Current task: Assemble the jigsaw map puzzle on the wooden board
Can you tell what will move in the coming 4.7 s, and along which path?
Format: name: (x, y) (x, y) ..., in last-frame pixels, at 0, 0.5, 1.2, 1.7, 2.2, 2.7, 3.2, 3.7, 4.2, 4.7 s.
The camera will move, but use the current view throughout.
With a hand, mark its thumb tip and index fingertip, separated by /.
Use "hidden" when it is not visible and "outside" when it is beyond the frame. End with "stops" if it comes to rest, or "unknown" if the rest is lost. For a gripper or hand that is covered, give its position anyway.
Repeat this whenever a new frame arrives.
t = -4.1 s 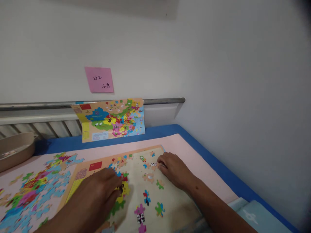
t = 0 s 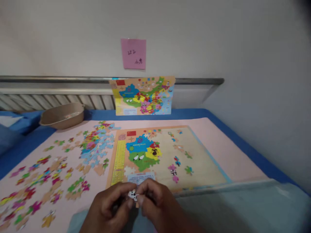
cow-print jigsaw piece: (134, 196) (131, 193) (133, 188) (133, 188) (133, 188) (132, 189) (132, 189) (131, 195) (135, 192) (131, 193)
right hand: (137, 200)/(137, 202) (135, 198)/(134, 197) (136, 195)/(135, 189) (135, 194)/(135, 189) (135, 193)/(136, 189) (134, 195)/(135, 189) (135, 194)/(139, 193) (130, 201)/(137, 196) (133, 192)/(140, 194) (133, 191)/(138, 198)

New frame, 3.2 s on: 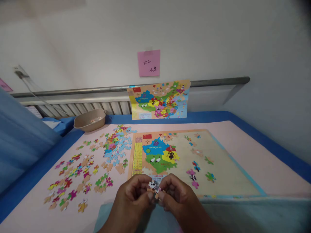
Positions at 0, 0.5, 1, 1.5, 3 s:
left hand: (159, 190)/(154, 184) (156, 193)/(154, 189) (161, 200)/(157, 193) (160, 194)/(154, 198) (151, 188)/(152, 186)

